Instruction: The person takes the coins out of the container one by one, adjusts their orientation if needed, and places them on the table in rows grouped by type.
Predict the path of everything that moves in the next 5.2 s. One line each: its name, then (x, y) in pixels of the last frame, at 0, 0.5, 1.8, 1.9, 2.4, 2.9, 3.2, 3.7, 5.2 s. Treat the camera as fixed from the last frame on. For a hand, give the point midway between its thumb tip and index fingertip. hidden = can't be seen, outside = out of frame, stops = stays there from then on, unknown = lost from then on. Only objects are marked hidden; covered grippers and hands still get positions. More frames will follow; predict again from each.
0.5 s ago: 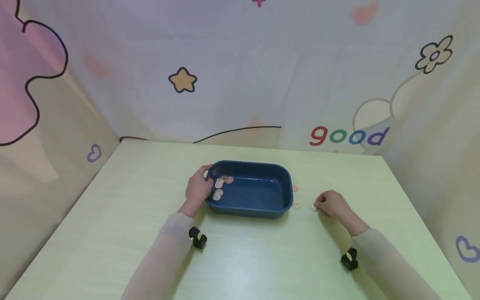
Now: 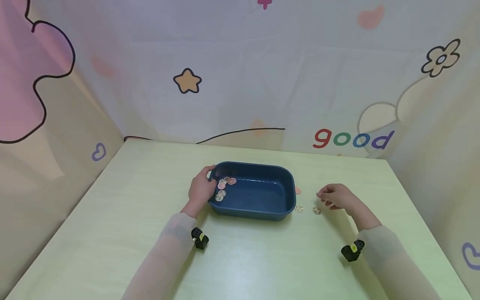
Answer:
copper coin: (221, 185) (221, 185) (221, 185) (221, 185) (221, 185) (221, 185) (221, 185) (221, 186) (244, 170)
right hand: (316, 193) (306, 168) (253, 168) (251, 168) (239, 171) (232, 177) (229, 180) (226, 183) (248, 166)

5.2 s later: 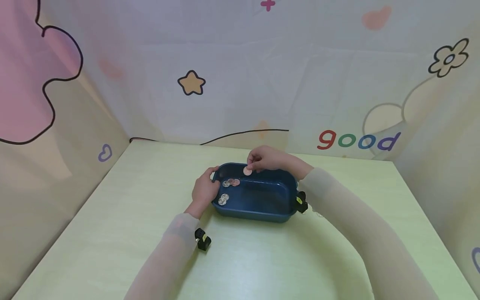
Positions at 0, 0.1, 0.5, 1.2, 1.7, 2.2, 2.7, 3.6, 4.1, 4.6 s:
copper coin: (247, 171) (254, 171) (273, 171) (306, 178) (315, 185) (317, 192) stops
right hand: (251, 167) (256, 167) (275, 169) (305, 175) (314, 182) (317, 187) (316, 189) (314, 190) (315, 190) (316, 185)

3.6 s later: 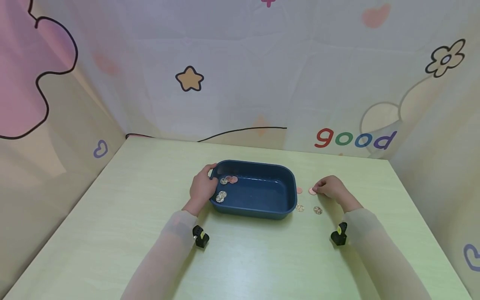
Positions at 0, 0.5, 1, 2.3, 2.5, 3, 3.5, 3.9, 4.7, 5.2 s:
right hand: (311, 188) (312, 188) (313, 182) (276, 160) (264, 164) (242, 175) (231, 183) (228, 187) stops

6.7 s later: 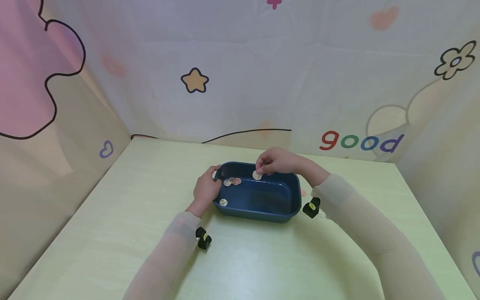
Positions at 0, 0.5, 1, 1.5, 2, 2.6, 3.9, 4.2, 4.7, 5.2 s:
gold coin: (257, 175) (283, 180) (303, 191) (323, 198) (336, 208) (343, 215) hidden (343, 216) stops
right hand: (259, 172) (284, 177) (303, 185) (323, 194) (336, 204) (342, 209) unknown

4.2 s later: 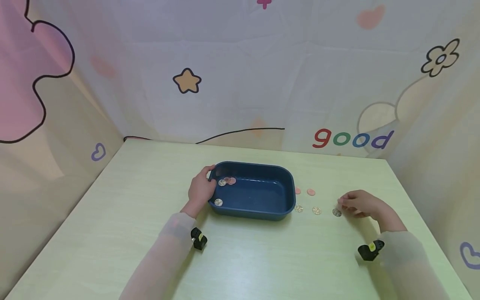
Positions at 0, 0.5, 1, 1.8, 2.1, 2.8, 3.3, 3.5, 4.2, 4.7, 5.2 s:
gold coin: (222, 182) (222, 182) (222, 182) (222, 182) (222, 182) (222, 182) (222, 184) (223, 185) (229, 177) (251, 167) (288, 173)
right hand: (334, 199) (312, 173) (280, 165) (243, 166) (237, 170) (227, 179) (226, 181) (228, 182) (235, 173) (254, 165) (287, 170)

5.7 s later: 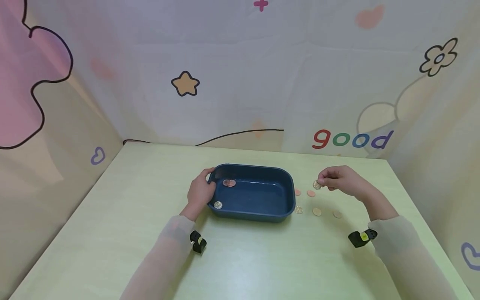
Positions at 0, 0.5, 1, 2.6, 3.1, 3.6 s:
gold coin: (317, 184) (341, 196) (353, 207) hidden hidden (360, 216)
right hand: (315, 181) (337, 191) (350, 201) unknown

